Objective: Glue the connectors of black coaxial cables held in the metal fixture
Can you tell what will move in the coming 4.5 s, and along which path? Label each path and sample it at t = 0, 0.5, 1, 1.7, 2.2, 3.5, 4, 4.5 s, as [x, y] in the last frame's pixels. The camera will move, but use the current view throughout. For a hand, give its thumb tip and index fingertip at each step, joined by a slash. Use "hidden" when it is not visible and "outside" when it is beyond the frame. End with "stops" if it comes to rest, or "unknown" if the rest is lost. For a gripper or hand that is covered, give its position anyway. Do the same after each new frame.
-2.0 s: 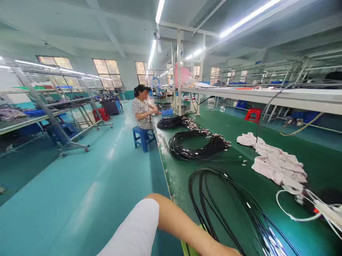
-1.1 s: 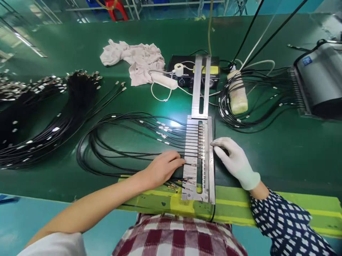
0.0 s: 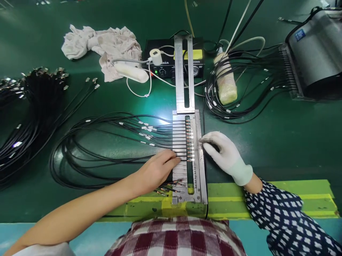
looped black coaxial cables with white labels: [107, 148] [108, 147] [103, 153] [112, 152] [107, 152] [114, 151] [110, 154] [109, 156]
left hand: [173, 163]/[181, 161] [167, 166]/[179, 160] [181, 164]/[188, 160] [136, 183]/[139, 180] [131, 179]/[137, 178] [170, 168]/[179, 164] [169, 183]/[172, 176] [169, 174]/[177, 171]

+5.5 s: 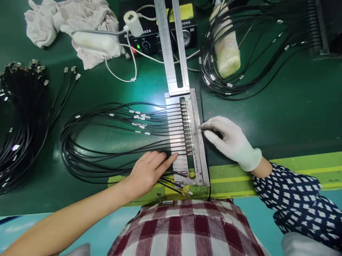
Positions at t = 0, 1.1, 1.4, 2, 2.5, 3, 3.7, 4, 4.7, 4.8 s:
looped black coaxial cables with white labels: [112, 142] [105, 147] [105, 141] [108, 138] [106, 139] [103, 144] [104, 140] [106, 139] [104, 144] [103, 144]
left hand: [163, 163]/[176, 155] [164, 158]/[169, 156] [163, 149]/[167, 149] [167, 150]/[171, 149] [160, 155]/[174, 147] [165, 168]/[167, 166] [170, 152]/[181, 152] [171, 152]/[182, 150] [166, 166]/[175, 159] [167, 169]/[173, 165]
right hand: [204, 132]/[200, 132] [195, 125]/[194, 116] [200, 123]/[197, 118] [199, 124]/[196, 119] [198, 123]/[196, 119] [201, 130]/[197, 125] stops

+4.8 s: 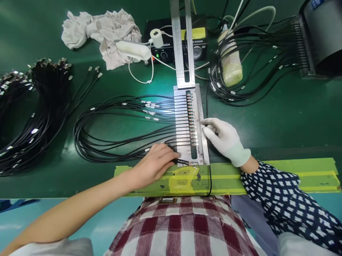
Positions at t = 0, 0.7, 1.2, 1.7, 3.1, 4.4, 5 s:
looped black coaxial cables with white labels: [120, 132] [119, 131] [119, 130] [120, 131] [121, 130] [101, 130] [106, 127]
bunch of black cables clamped in a second fixture: [248, 75] [248, 75] [248, 75] [248, 75] [248, 75] [262, 54] [313, 70]
tape-wrapped cardboard syringe sleeve: [230, 60] [230, 60] [230, 60] [230, 60] [230, 60] [230, 60] [241, 60]
left hand: [173, 161]/[179, 158] [174, 153]/[182, 150] [175, 153]/[184, 149] [169, 156]/[182, 151] [171, 157]/[185, 151] [188, 137]/[188, 140] [244, 82]/[238, 51]
right hand: [205, 128]/[202, 125] [205, 127]/[202, 125] [205, 127]/[202, 125] [205, 127]/[202, 125] [205, 127]/[202, 126] [228, 80]/[235, 82] outside/[328, 87]

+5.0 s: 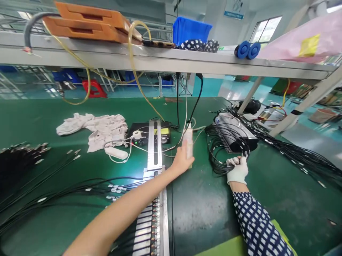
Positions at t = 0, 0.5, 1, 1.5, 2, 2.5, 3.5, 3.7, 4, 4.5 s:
bunch of black cables clamped in a second fixture: [227, 148] [216, 144] [193, 147] stops
tape-wrapped cardboard syringe sleeve: [188, 146] [132, 217] [159, 226] [184, 234] [197, 142] [196, 148] stops
glue syringe with green cap: [189, 125] [178, 121] [205, 153] [223, 174] [251, 163] [259, 136] [221, 159] [209, 143] [190, 177] [194, 175]
left hand: [192, 158]/[185, 141] outside/[96, 216] unknown
right hand: [243, 152]/[238, 158] [225, 144]/[223, 145] [226, 192]/[193, 173] [233, 170]/[209, 167] [261, 151]/[243, 159] [256, 136]/[246, 143] [216, 163]/[215, 163] [197, 156]/[196, 152] [183, 183]/[181, 182] [189, 178]/[186, 178]

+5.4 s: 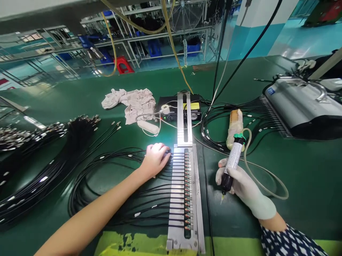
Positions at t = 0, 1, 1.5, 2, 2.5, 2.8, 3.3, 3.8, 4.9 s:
glue syringe with green cap: [233, 161] [224, 154] [222, 151] [222, 158] [218, 166] [218, 164] [219, 165] [219, 164] [222, 168]
white gooseneck LED lamp: [148, 127] [149, 127] [155, 128] [150, 132] stops
left hand: [169, 152]/[170, 151] [148, 128]/[162, 130] [146, 121]/[165, 129] [178, 150]/[176, 146] stops
right hand: [228, 166]/[219, 165] [217, 159]/[213, 159] [215, 157]/[212, 157] [197, 157]/[198, 151] [194, 159]/[194, 155] [195, 158]/[195, 155] [195, 160]/[196, 156] [195, 159]/[196, 155] [197, 164]/[198, 158]

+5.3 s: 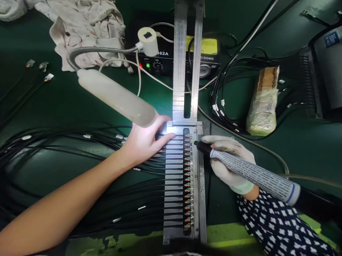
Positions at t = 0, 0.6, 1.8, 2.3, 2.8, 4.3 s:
glue syringe with green cap: [262, 179] [264, 181] [264, 186] [266, 183] [265, 183] [268, 197]
right hand: [207, 156]/[210, 150] [208, 157]/[213, 152] [208, 163]/[212, 157] [209, 161]/[213, 155] [209, 162]/[213, 156] [209, 173]/[213, 164]

